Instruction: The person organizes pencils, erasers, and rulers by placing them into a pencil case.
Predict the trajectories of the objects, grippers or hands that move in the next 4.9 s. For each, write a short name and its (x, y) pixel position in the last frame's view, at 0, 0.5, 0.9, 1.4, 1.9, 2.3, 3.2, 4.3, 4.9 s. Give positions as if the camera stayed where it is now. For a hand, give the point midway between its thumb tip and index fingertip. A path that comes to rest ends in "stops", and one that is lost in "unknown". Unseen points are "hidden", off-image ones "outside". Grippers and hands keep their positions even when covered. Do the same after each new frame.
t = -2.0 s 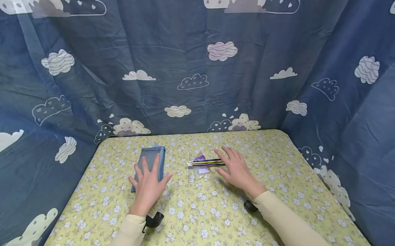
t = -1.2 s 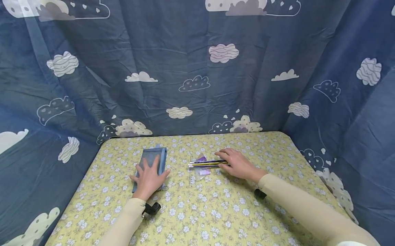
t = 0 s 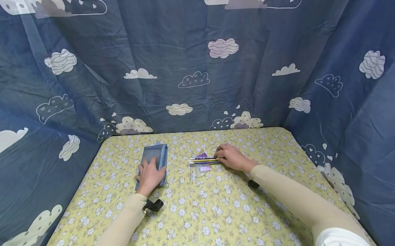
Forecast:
blue mesh pencil case: (153, 163) (156, 162) (155, 161) (147, 162) (147, 163) (149, 162) (157, 165) (168, 165) (173, 164)
dark blue pencil: (208, 159) (209, 158) (210, 157) (211, 155) (213, 155) (213, 155) (216, 157) (208, 156) (197, 158)
left hand: (167, 160) (168, 159) (164, 158) (163, 157) (162, 161) (159, 162) (166, 159) (174, 158) (177, 157)
right hand: (221, 158) (221, 158) (222, 157) (224, 156) (224, 157) (224, 158) (224, 160) (215, 158) (204, 159)

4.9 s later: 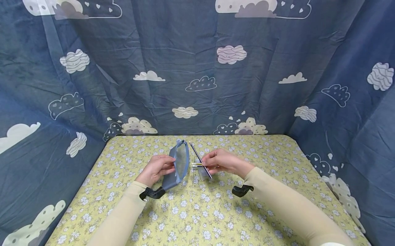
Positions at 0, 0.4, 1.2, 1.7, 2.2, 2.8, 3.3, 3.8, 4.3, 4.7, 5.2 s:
dark blue pencil: (201, 161) (195, 161) (190, 159) (187, 160) (186, 160) hidden hidden hidden hidden hidden hidden
right hand: (208, 163) (202, 163) (195, 159) (193, 159) (192, 161) (191, 161) (197, 154) (210, 154) (220, 153) (224, 155) (226, 158)

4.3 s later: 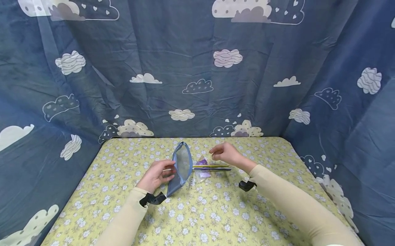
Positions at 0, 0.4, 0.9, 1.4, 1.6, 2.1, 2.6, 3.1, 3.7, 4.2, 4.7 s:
yellow pencil: (211, 166) (211, 166) (211, 166) (211, 166) (211, 166) (212, 166) (211, 166) (211, 166) (212, 166) (211, 163) (213, 157)
right hand: (216, 155) (220, 157) (223, 160) (222, 164) (223, 165) (223, 166) (224, 168) (225, 168) (227, 168) (227, 165) (228, 162)

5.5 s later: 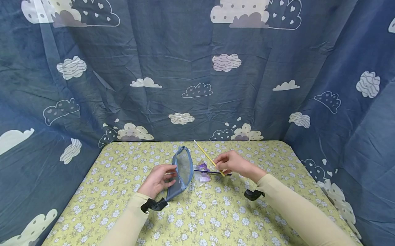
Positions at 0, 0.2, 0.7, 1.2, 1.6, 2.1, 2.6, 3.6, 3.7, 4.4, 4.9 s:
yellow pencil: (209, 159) (207, 160) (197, 166) (189, 167) (187, 166) (185, 166) hidden hidden hidden hidden hidden
right hand: (220, 165) (217, 166) (206, 169) (196, 168) (193, 167) (191, 167) (191, 167) (208, 159) (210, 159) (219, 166) (218, 169)

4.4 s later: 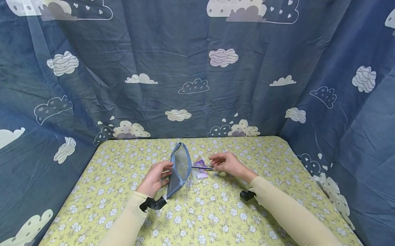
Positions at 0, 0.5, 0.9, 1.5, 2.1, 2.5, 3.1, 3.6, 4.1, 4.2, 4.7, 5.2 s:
dark blue pencil: (210, 168) (210, 169) (211, 169) (215, 169) (217, 168) (215, 166) (209, 164) (207, 162) (201, 161) (200, 160) (197, 158) (190, 159)
right hand: (217, 163) (216, 166) (216, 167) (221, 167) (222, 167) (222, 165) (218, 163) (215, 162) (210, 159) (209, 159) (205, 158) (199, 159)

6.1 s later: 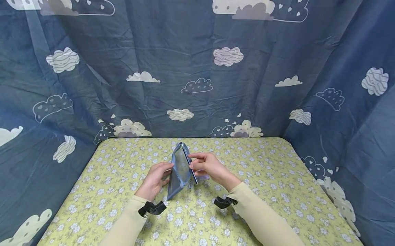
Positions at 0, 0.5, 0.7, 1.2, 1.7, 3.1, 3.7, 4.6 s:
right hand: (195, 160) (192, 160) (191, 160) (189, 159) (187, 159) (192, 158) (202, 155) (213, 162)

